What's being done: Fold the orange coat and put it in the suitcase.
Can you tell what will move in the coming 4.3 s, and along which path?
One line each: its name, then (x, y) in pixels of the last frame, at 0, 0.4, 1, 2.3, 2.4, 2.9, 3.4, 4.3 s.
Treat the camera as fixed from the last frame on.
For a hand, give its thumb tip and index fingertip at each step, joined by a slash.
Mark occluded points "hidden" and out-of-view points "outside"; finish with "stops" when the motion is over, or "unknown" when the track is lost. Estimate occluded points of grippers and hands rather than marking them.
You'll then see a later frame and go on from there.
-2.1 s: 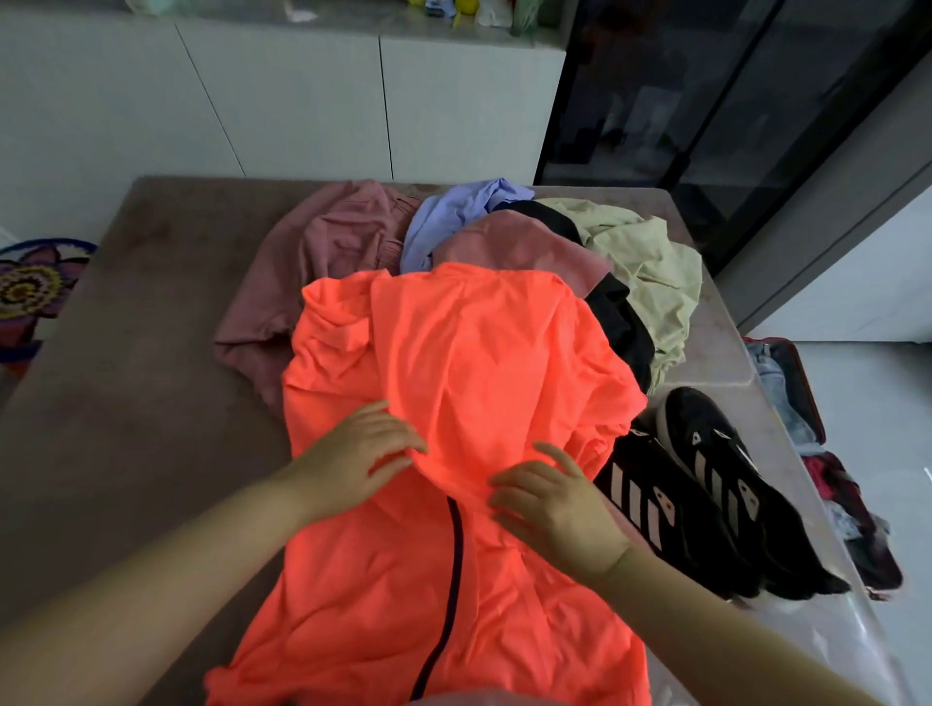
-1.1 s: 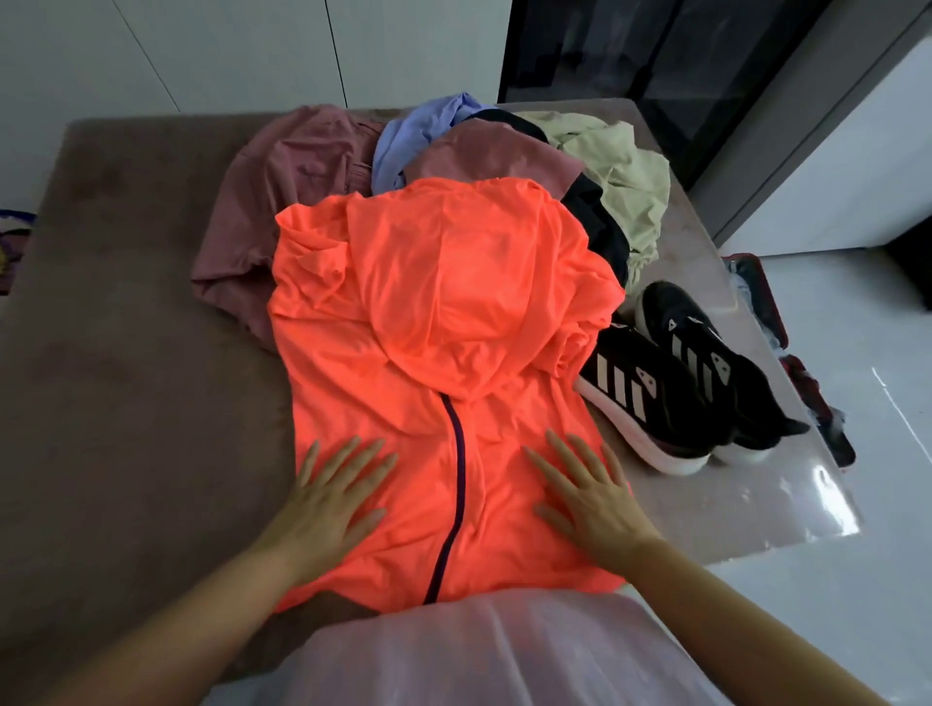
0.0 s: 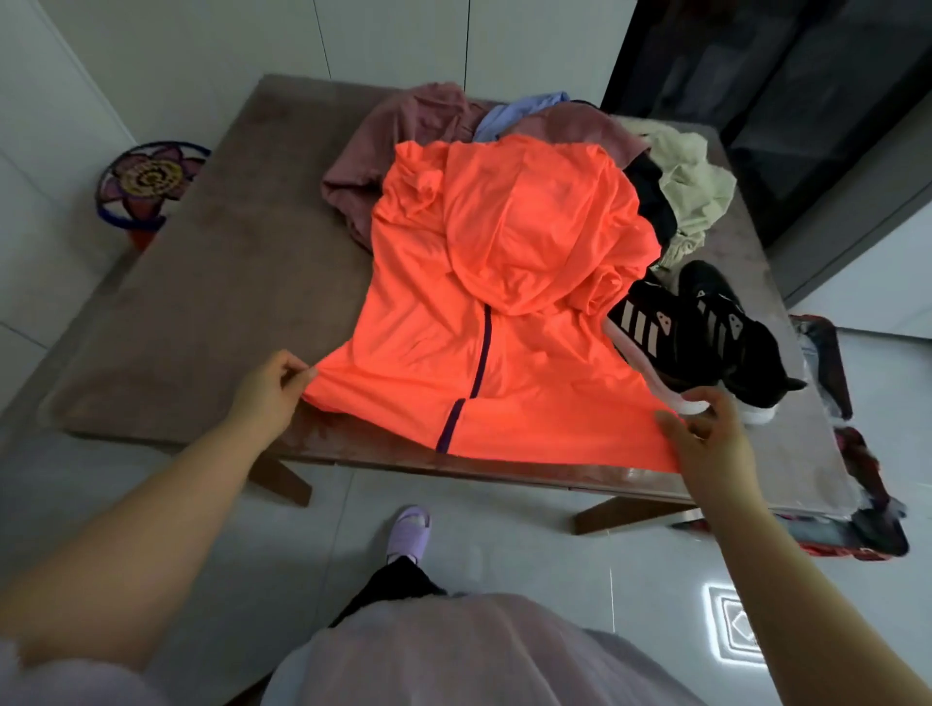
orange hooded coat: (495, 309) (489, 315) (489, 314) (492, 218) (491, 214) (502, 210) (510, 213) (506, 224)
left hand: (311, 372)/(303, 374) (296, 412)/(309, 401) (274, 431)/(299, 415) (347, 161)/(350, 151) (355, 145)/(359, 132) (450, 162)/(445, 166) (419, 128)/(419, 125) (385, 284)/(396, 261)
right hand: (656, 412)/(677, 403) (623, 479)/(621, 436) (621, 508)/(605, 485) (670, 192)/(662, 182) (672, 181)/(671, 171) (581, 214)/(585, 205) (623, 152)/(627, 163) (586, 307)/(580, 278)

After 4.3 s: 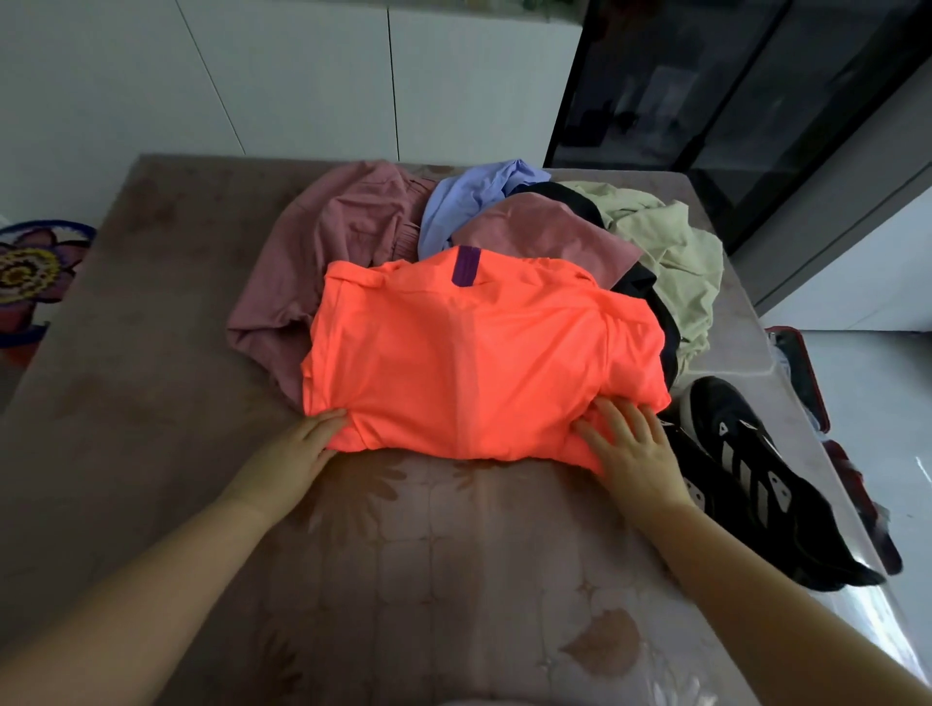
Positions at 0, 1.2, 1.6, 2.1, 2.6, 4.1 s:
orange hooded coat: (478, 361) (442, 595) (423, 579) (369, 633) (335, 599) (321, 570)
left hand: (331, 458)/(341, 424) (314, 649)/(338, 588) (514, 685)/(501, 596) (432, 576)/(451, 576) (405, 698)/(332, 576) outside/(268, 616)
right hand: (590, 460)/(578, 426) outside/(604, 625) (589, 666)/(641, 603) (438, 695)/(396, 633) (467, 635)/(419, 546) outside/(343, 688)

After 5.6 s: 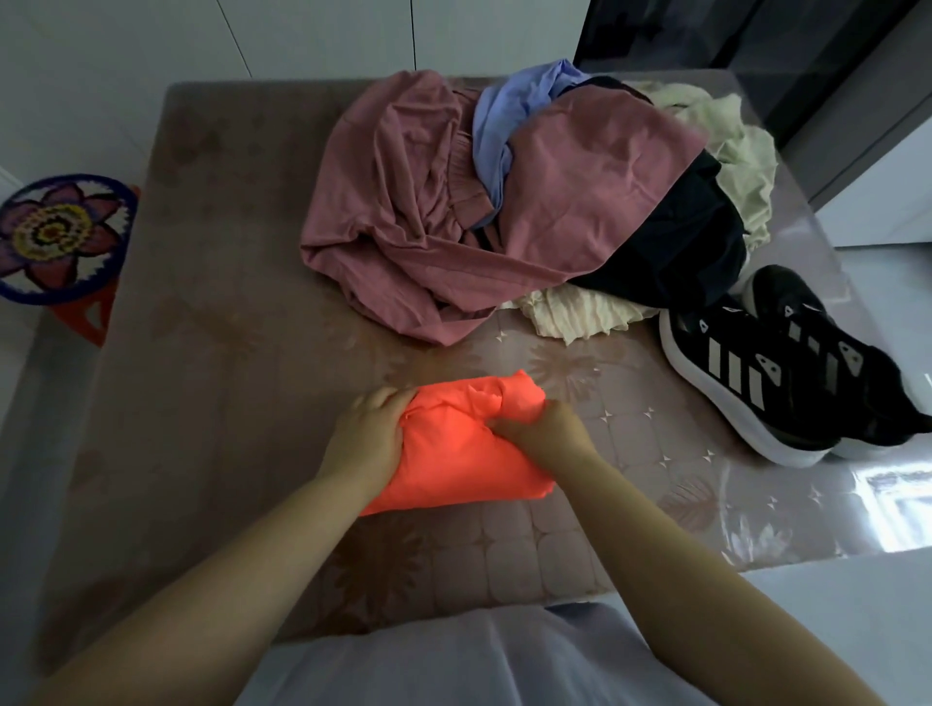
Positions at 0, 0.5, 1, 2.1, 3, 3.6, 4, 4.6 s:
orange hooded coat: (459, 444) (502, 481) (883, 497) outside (772, 433) (749, 431) (758, 427) (855, 418)
left hand: (393, 416)/(410, 385) (551, 460)/(540, 440) outside outside (761, 458)/(773, 407) (749, 468)/(746, 417) (759, 443)/(759, 410) outside
right hand: (484, 411)/(518, 398) (569, 389)/(564, 431) outside outside (792, 422)/(771, 415) (778, 445)/(761, 430) (781, 438)/(766, 420) outside

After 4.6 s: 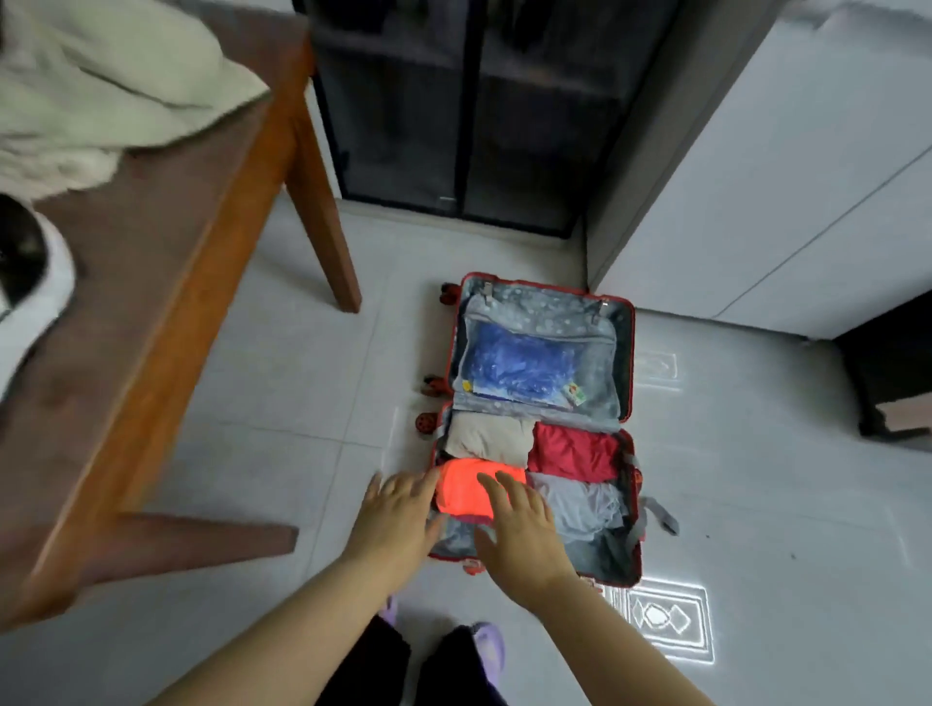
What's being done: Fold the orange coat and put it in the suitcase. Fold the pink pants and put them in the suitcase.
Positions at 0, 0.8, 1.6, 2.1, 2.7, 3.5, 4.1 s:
left hand: (444, 538)/(430, 500) outside outside outside outside outside outside
right hand: (478, 535)/(486, 488) outside outside outside outside outside outside

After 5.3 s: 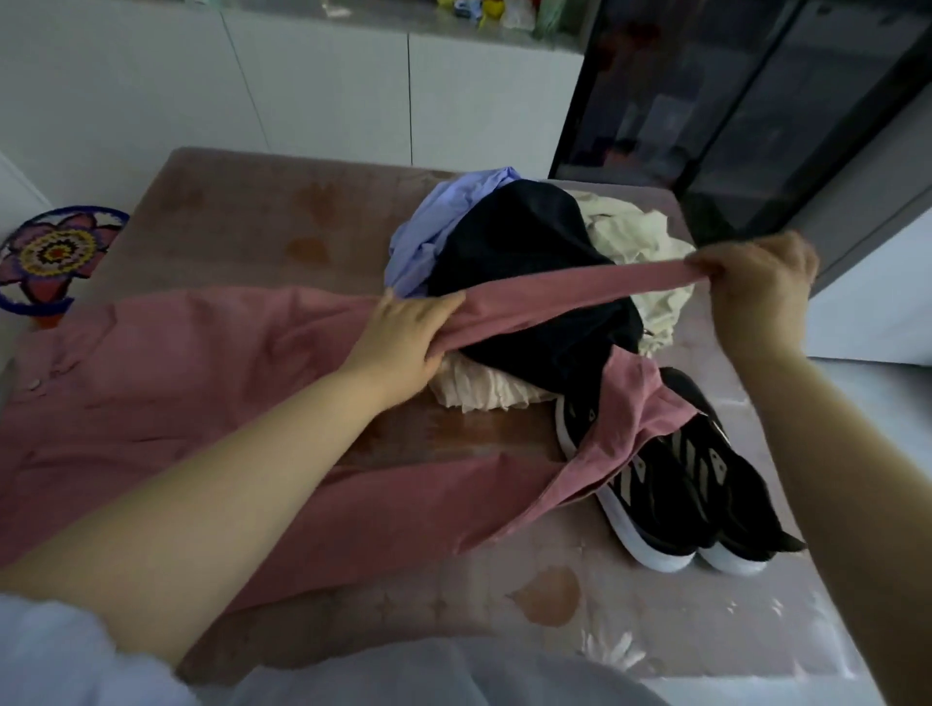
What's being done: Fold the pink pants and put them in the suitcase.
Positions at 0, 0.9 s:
pink pants: (291, 429) (381, 406)
left hand: (441, 344)/(458, 287) (439, 316)/(434, 299)
right hand: (718, 266)/(702, 260) (600, 301)/(607, 297)

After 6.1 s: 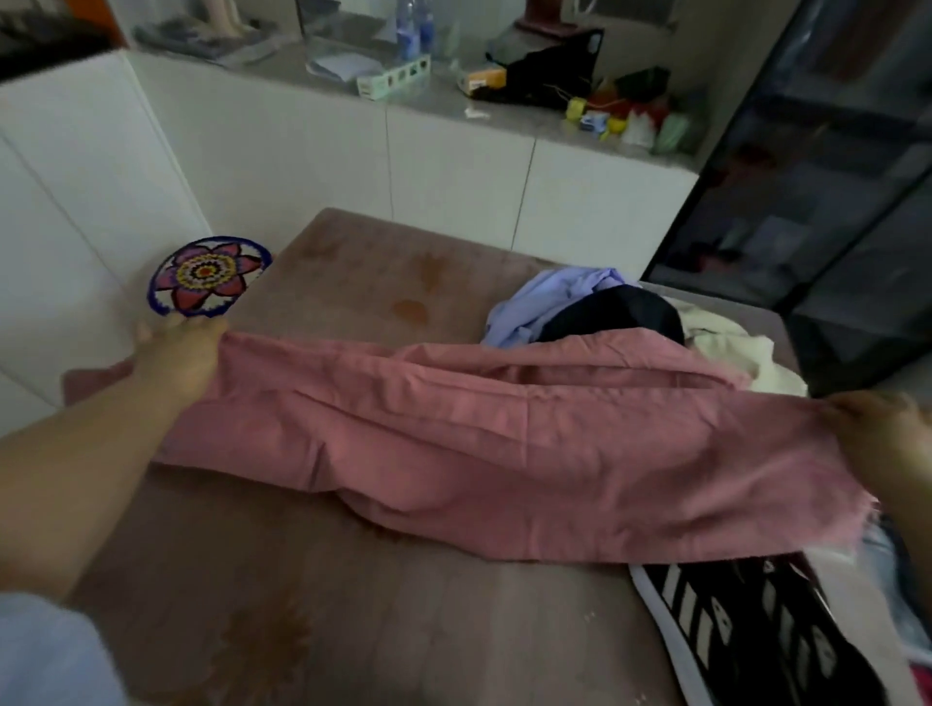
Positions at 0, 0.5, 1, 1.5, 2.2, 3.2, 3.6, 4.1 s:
pink pants: (473, 444) (469, 424) (457, 425) (458, 434) (481, 437) (533, 454) (456, 458) (413, 495)
left hand: (202, 347)/(215, 338) (310, 336)/(311, 311) (302, 418)/(295, 373) (197, 426)/(132, 428) (309, 376)/(304, 358) (378, 411)/(358, 413) (258, 398)/(242, 388) (181, 462)/(152, 468)
right hand: (812, 395)/(819, 415) (766, 361)/(769, 358) (503, 465)/(514, 432) (338, 533)/(358, 485) (347, 530)/(389, 456) (496, 489)/(518, 430) (381, 477)/(412, 435) (362, 513)/(388, 462)

